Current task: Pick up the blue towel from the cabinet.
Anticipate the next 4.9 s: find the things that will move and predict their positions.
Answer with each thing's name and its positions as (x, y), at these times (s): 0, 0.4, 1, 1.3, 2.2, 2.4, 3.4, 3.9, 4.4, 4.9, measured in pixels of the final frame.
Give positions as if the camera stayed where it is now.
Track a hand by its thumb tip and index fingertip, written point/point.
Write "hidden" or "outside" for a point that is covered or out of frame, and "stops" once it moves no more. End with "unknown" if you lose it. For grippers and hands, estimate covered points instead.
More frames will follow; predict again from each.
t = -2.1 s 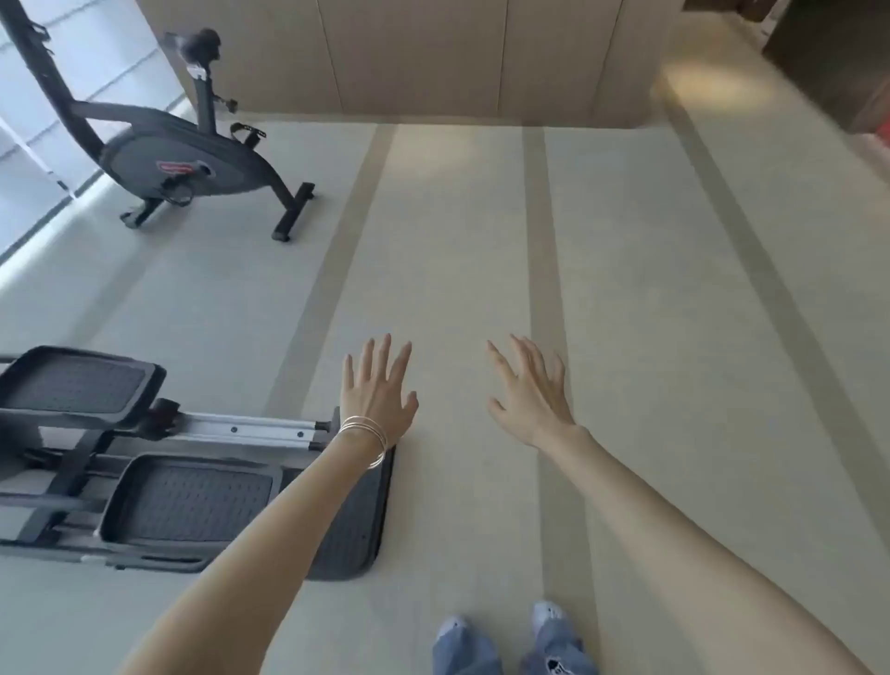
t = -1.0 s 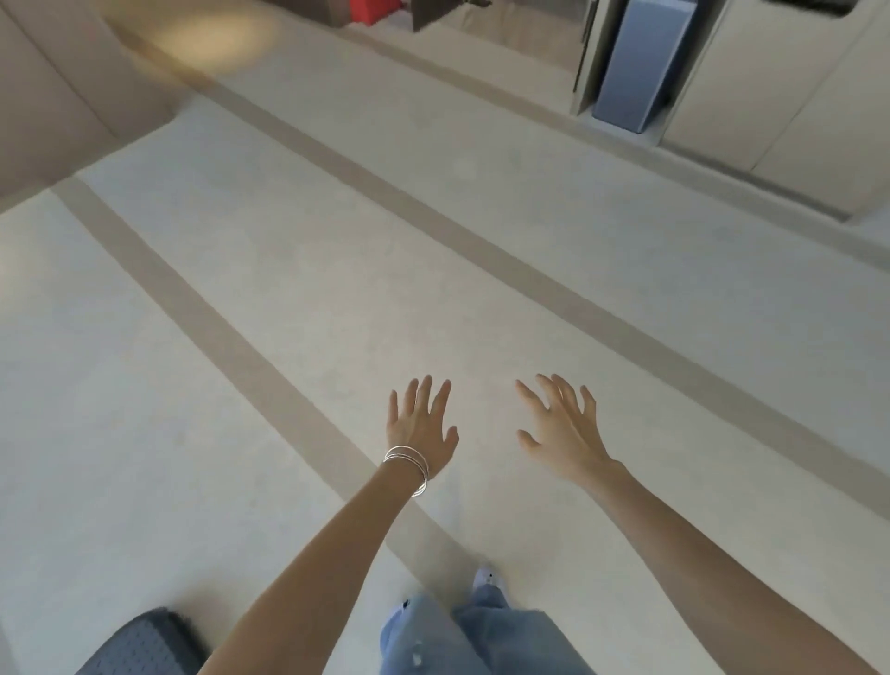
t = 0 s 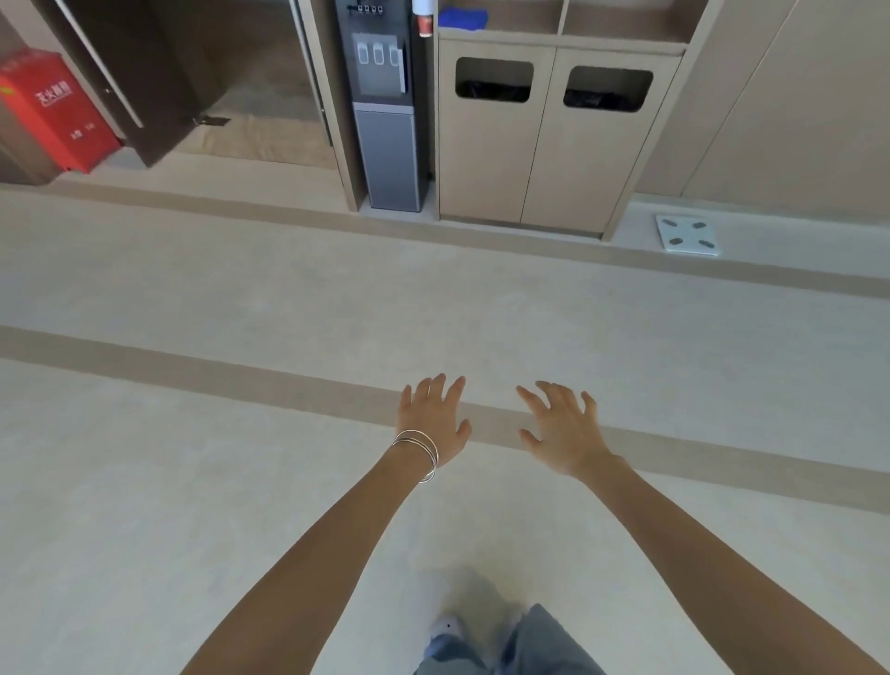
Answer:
left hand: (465, 415)/(458, 371) (504, 334)/(498, 301) (541, 228)/(536, 206) (533, 168)/(532, 151) (566, 86)/(563, 74) (569, 79)/(565, 67) (553, 32)/(551, 20) (504, 39)/(494, 28) (469, 25)/(461, 14) (457, 30)/(448, 19)
right hand: (519, 425)/(520, 380) (548, 328)/(550, 295) (575, 229)/(576, 207) (563, 173)/(566, 154) (598, 90)/(596, 77) (600, 82)/(598, 70) (572, 30)/(568, 17) (519, 30)/(510, 19) (481, 22)/(474, 12) (466, 38)/(454, 20)

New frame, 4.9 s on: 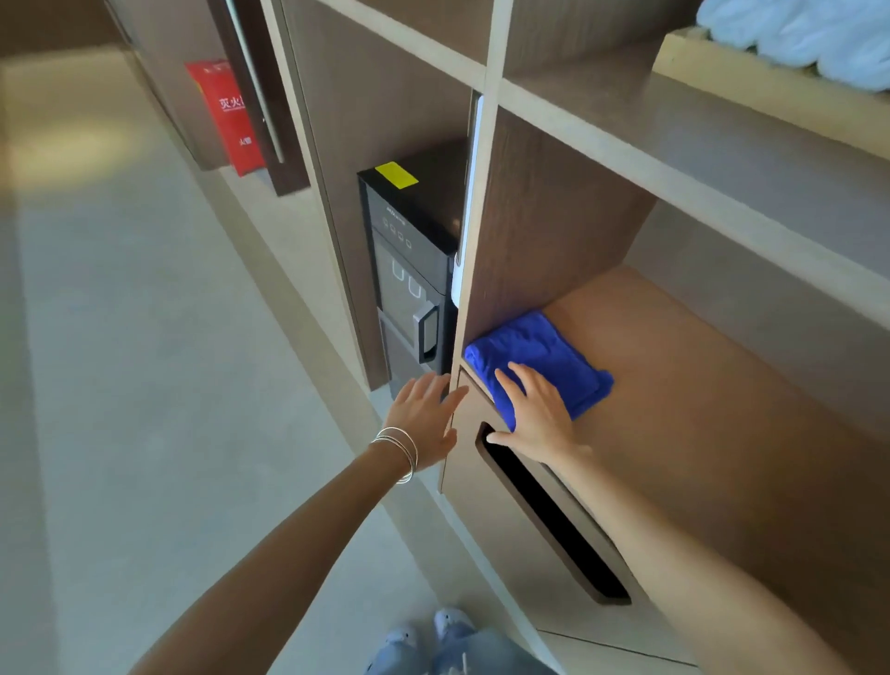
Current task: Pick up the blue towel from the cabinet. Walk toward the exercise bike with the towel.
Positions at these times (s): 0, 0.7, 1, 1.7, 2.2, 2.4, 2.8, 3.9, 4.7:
blue towel: (540, 362) (513, 399) (443, 439) outside outside outside outside hidden hidden
left hand: (456, 426)/(464, 380) (468, 433)/(477, 377) (385, 464)/(376, 396) outside outside outside outside unknown
right hand: (487, 436)/(500, 372) (526, 420)/(516, 407) (440, 434)/(425, 424) outside outside outside outside unknown

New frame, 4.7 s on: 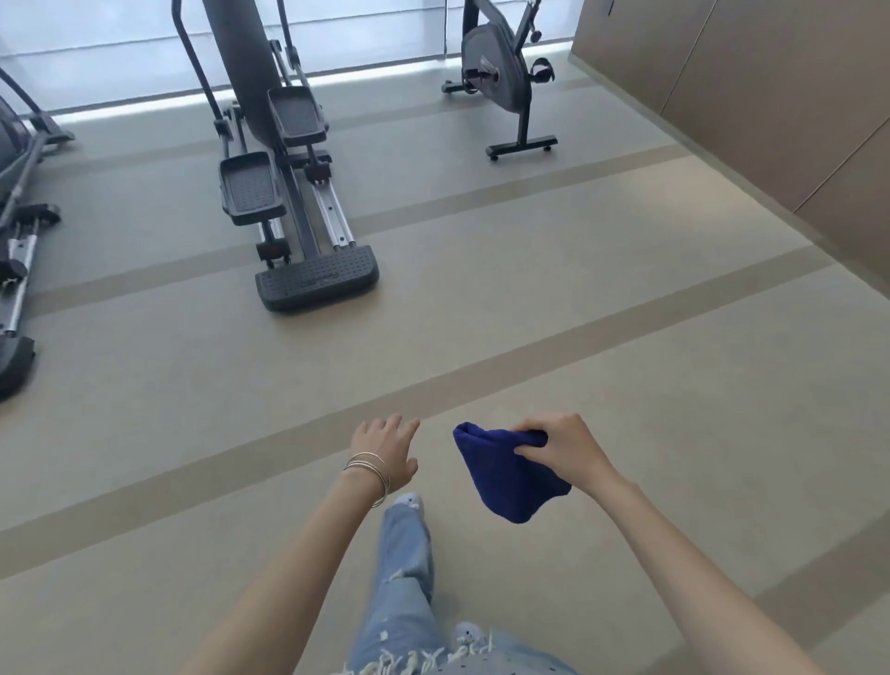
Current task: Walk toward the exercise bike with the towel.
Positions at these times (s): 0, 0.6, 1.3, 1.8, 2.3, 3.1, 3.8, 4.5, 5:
blue towel: (506, 468) (463, 280) (522, 161) (521, 115) (509, 69) (540, 22) outside outside outside
left hand: (414, 455)/(415, 416) (403, 294)/(408, 272) (473, 184)/(473, 168) (479, 139)/(479, 125) (473, 92)/(475, 81) (503, 48)/(501, 43) (490, 8)/(490, 5) outside outside
right hand: (524, 451)/(506, 442) (484, 283)/(472, 273) (540, 163)/(529, 155) (534, 114)/(526, 100) (518, 67)/(516, 57) (544, 25)/(541, 12) outside outside outside

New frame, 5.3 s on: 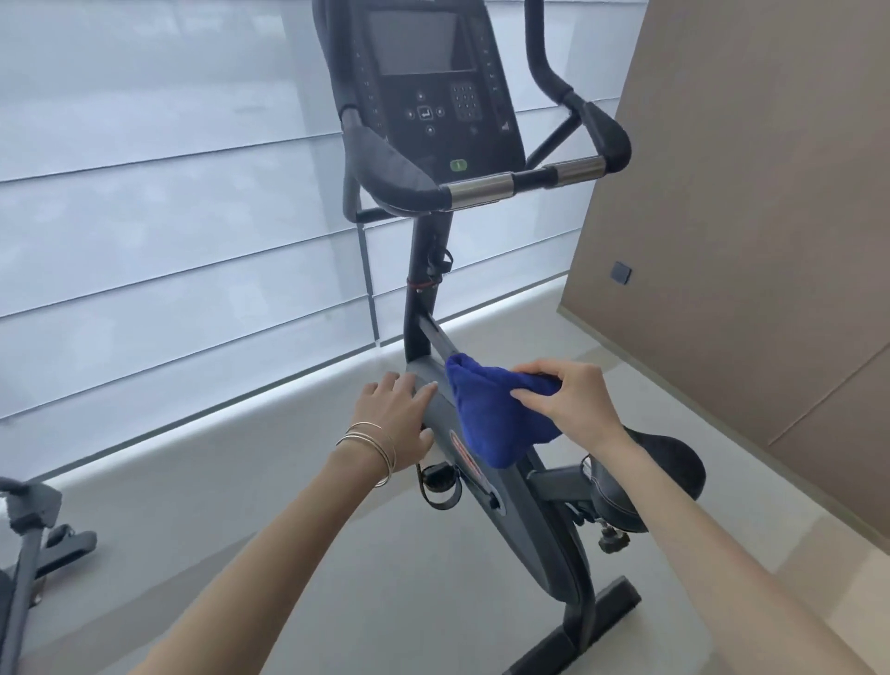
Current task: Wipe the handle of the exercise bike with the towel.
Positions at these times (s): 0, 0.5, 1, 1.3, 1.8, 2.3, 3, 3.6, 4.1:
blue towel: (498, 408) (478, 318) (488, 215) (485, 197) (484, 182) (475, 196) (477, 183) stops
left hand: (431, 422)/(434, 375) (429, 349)/(438, 304) (436, 218)/(440, 171) (431, 204)/(432, 170) (429, 210)/(422, 187) (431, 202)/(426, 184) stops
right hand: (517, 394)/(509, 376) (496, 292)/(487, 276) (501, 181)/(493, 167) (500, 160)/(491, 147) (488, 132)/(475, 121) (475, 164)/(475, 165) (463, 161)/(459, 171) stops

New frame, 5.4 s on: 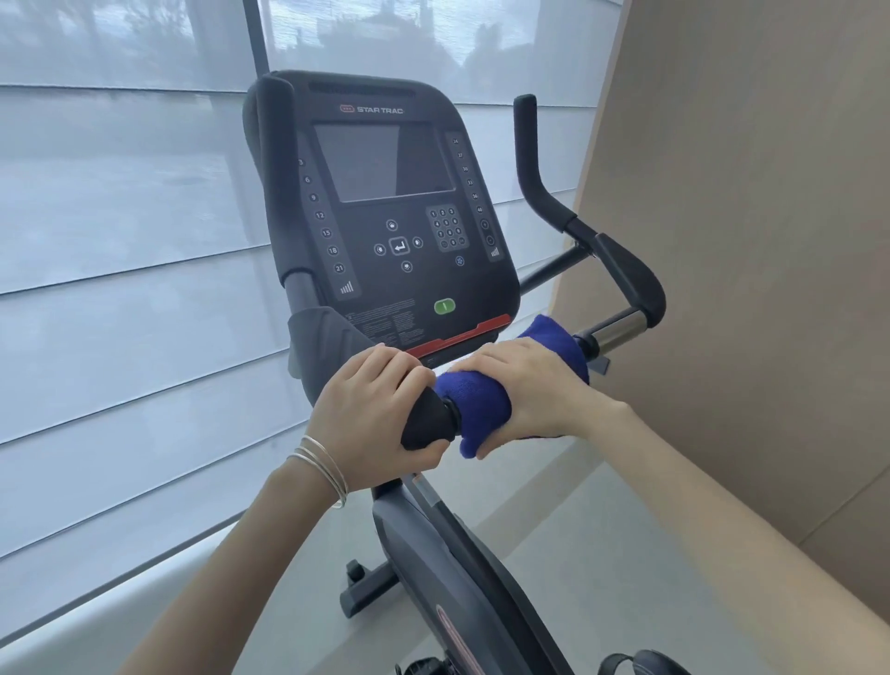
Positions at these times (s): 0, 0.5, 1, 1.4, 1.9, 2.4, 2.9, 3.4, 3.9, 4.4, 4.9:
blue towel: (503, 384) (503, 382) (516, 383) (542, 372) (521, 381) (554, 359) (612, 333) (617, 334) (628, 328) stops
left hand: (442, 434)/(423, 395) (441, 435)/(423, 398) (442, 439)/(423, 395) (444, 442)/(424, 396) (441, 441)/(422, 402) (466, 436)/(445, 397) (515, 401)/(499, 352) (556, 373)/(538, 351) (559, 367)/(543, 360) (558, 367)/(542, 357) (572, 380)/(543, 349)
right hand: (467, 454)/(447, 375) (460, 419)/(451, 379) (493, 422)/(472, 377) (511, 421)/(501, 352) (491, 355)/(486, 368) (552, 312)/(540, 341) (617, 302)/(591, 318) (604, 306)/(586, 322) (596, 303)/(589, 325) (617, 297)/(599, 315) (623, 298)/(603, 311)

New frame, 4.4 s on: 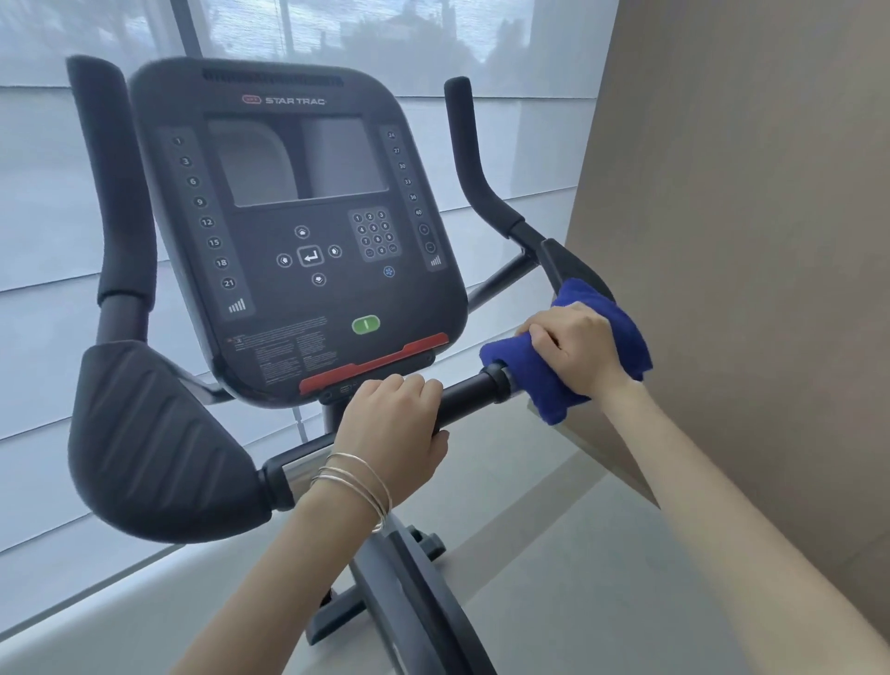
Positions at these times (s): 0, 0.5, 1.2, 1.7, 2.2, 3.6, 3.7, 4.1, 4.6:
blue towel: (566, 352) (558, 356) (530, 376) (539, 366) (428, 423) (384, 549) (370, 530) (388, 496) (502, 444)
left hand: (450, 412)/(434, 397) (464, 429)/(438, 387) (454, 432)/(446, 375) (449, 430)/(448, 368) (319, 483)/(294, 427) (335, 544)/(358, 440) (334, 540)/(353, 437) (351, 523)/(359, 426) (434, 465)/(436, 398)
right hand: (539, 320)/(526, 340) (544, 322)/(527, 336) (507, 356)/(496, 353) (519, 332)/(521, 352) (400, 375)/(405, 396) (406, 557)/(408, 518) (390, 520)/(392, 492) (408, 485)/(414, 459) (536, 437)/(521, 407)

